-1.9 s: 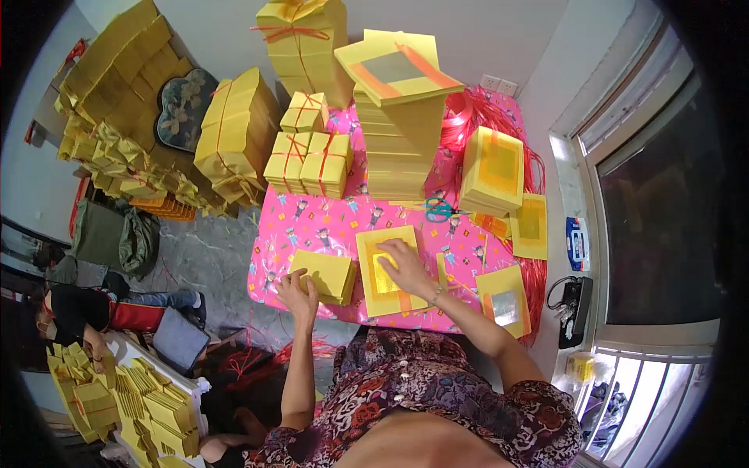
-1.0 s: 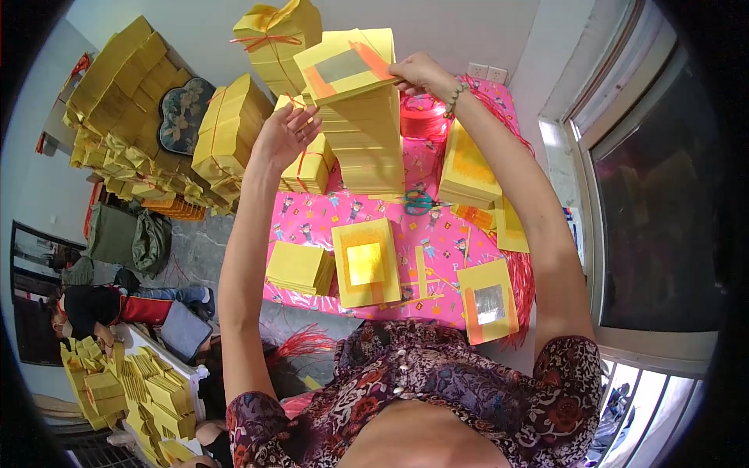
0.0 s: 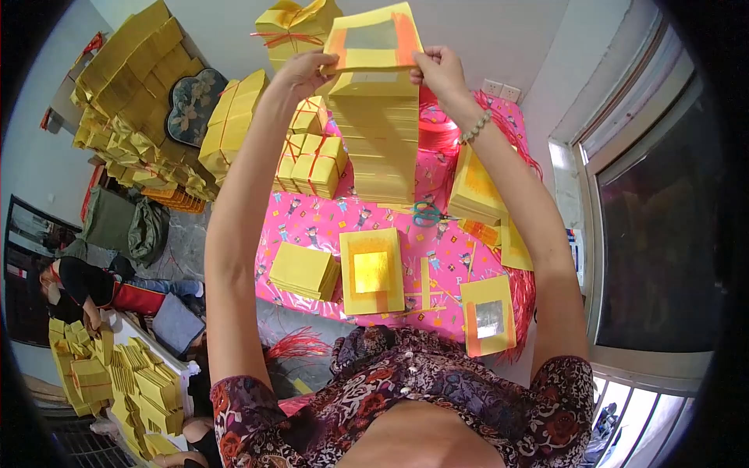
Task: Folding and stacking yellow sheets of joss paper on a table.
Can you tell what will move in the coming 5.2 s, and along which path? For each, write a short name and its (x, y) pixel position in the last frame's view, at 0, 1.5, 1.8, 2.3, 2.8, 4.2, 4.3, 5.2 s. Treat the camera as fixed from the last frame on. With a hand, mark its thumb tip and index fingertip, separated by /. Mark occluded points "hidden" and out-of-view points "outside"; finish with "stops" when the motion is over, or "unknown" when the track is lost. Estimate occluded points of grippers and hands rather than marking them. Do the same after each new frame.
thin batch of yellow silver-foil joss paper: (372, 39) (378, 66) (378, 66) (378, 66) (378, 66) hidden hidden hidden
thick stack of yellow silver-foil joss paper: (376, 108) (376, 108) (376, 108) (376, 108) (377, 107) (378, 104) (383, 100) (384, 95)
left hand: (335, 52)/(335, 54) (346, 150)/(349, 131) (351, 167)/(356, 148) (353, 172)/(357, 150) (349, 165)/(349, 150) (346, 167)/(349, 148) (356, 159)/(360, 142) (357, 148)/(363, 135)
right hand: (409, 50)/(418, 52) (408, 148)/(424, 116) (408, 163)/(420, 131) (409, 159)/(421, 137) (408, 156)/(418, 137) (416, 121)/(417, 126) (421, 114)/(422, 121) (417, 111)/(417, 116)

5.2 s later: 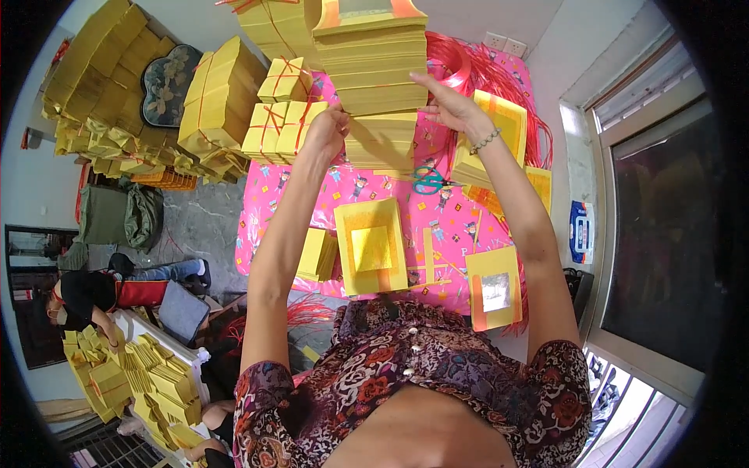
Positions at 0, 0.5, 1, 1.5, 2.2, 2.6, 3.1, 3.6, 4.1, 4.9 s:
left hand: (346, 114)/(352, 99) (344, 118)/(352, 104) (338, 107)/(341, 102) (341, 103)/(345, 102) (341, 104)/(345, 103) (343, 106)/(346, 103) (327, 81)/(340, 89) (321, 70)/(348, 87) stops
right hand: (415, 71)/(414, 74) (402, 86)/(400, 92) (402, 83)/(405, 88) (404, 83)/(405, 85) (403, 83)/(404, 87) (402, 84)/(405, 86) (410, 79)/(406, 83) (418, 73)/(410, 76) (417, 76)/(413, 78) (407, 78)/(401, 79)

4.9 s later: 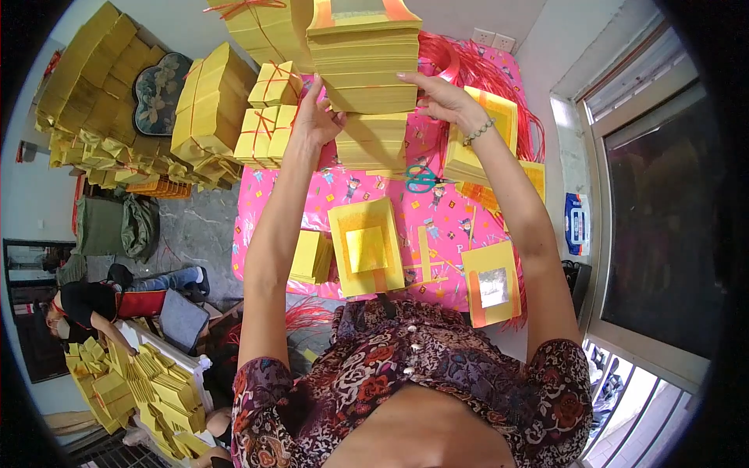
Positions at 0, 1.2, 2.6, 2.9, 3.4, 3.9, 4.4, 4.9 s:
thick stack of yellow silver-foil joss paper: (365, 57) (367, 54) (366, 51) (365, 53) (380, 50) (471, 93) (472, 203) (452, 221)
left hand: (313, 72)/(342, 93) (317, 68)/(340, 90) (305, 55)/(344, 81) (321, 53)/(356, 70) (322, 46)/(357, 61) (385, 66)/(407, 75) (414, 233)/(429, 232) (408, 251)/(405, 246)
right hand: (397, 77)/(392, 78) (423, 49)/(411, 58) (421, 38)/(395, 75) (413, 39)/(394, 64) (422, 49)/(405, 56) (513, 105)/(495, 98) (509, 244)/(497, 235) (475, 254)/(465, 243)

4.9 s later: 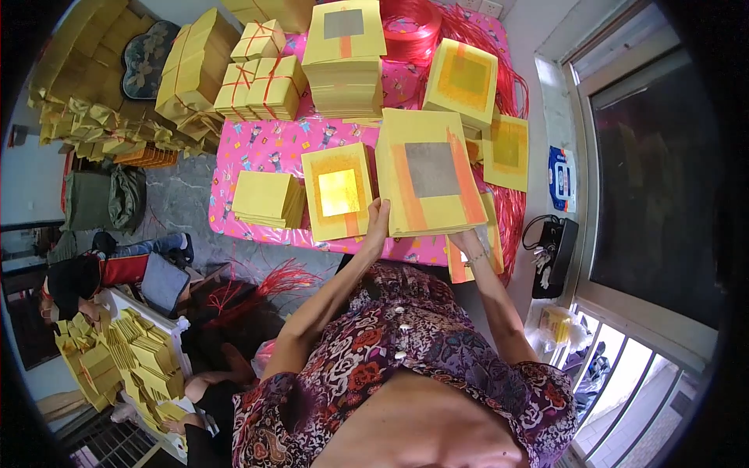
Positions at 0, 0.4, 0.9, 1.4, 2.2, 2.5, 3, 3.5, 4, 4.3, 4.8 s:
thick stack of yellow silver-foil joss paper: (429, 172) (424, 167) (407, 177) stops
left hand: (383, 201)/(382, 199) (374, 197)/(382, 195) (357, 203)/(379, 197) (355, 206)/(372, 198) (385, 206)/(369, 187) (377, 191)/(357, 175) (382, 148)/(359, 135) (380, 151)/(360, 129) (413, 220)/(411, 190) (415, 237)/(416, 221) (412, 236)/(415, 221)
right hand: (454, 206)/(444, 196) (448, 199)/(436, 192) (442, 200)/(431, 195) (455, 201)/(442, 198) (448, 205)/(452, 192) (450, 188)/(455, 178) (429, 138)/(432, 129) (415, 118)/(424, 122) (415, 117)/(416, 112) (400, 122)/(405, 122) (401, 121)/(406, 122)

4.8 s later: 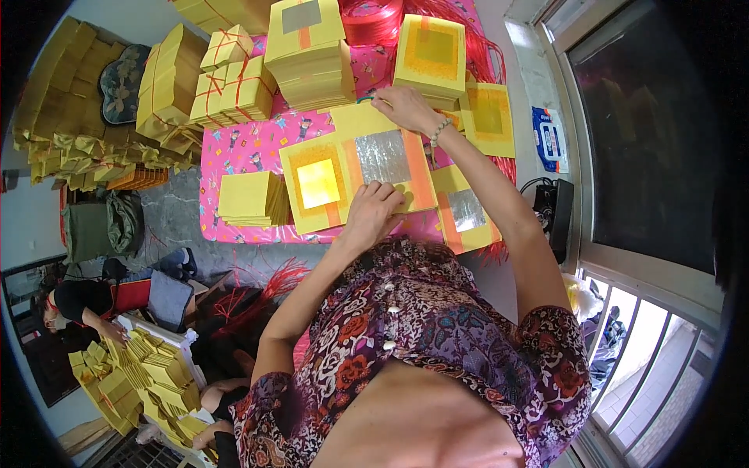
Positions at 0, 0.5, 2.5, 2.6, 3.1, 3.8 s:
single yellow joss paper sheet: (383, 158) (382, 158) (379, 155) (381, 149) (379, 131) (380, 137)
left hand: (400, 218)/(401, 202) (402, 216)/(394, 203) (400, 200)/(394, 200) (396, 198)/(395, 180) (408, 182)/(397, 142) unknown
right hand: (374, 103)/(380, 104) (423, 185)/(427, 176) (422, 199)/(426, 190) (423, 187)/(428, 180) (398, 107)/(400, 102) (381, 119)/(378, 109)

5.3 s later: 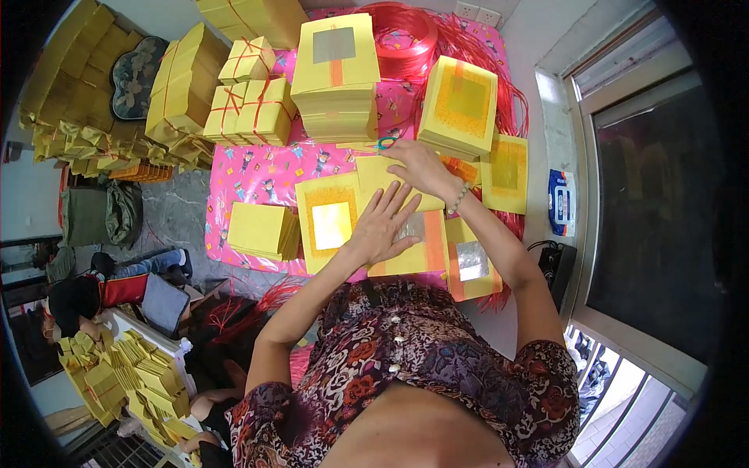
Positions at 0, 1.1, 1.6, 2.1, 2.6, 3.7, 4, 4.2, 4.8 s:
single yellow joss paper sheet: (398, 185) (398, 178) (396, 177) (395, 171) (402, 164) (461, 196) (505, 186) (477, 204) (461, 222)
right hand: (391, 169)/(386, 154) (418, 204)/(427, 201) (417, 203)/(425, 201) (415, 206)/(411, 190) (439, 170)/(448, 155) (488, 217)/(487, 203) (518, 211)/(516, 198) (500, 218)/(497, 208) (482, 229)/(485, 220)

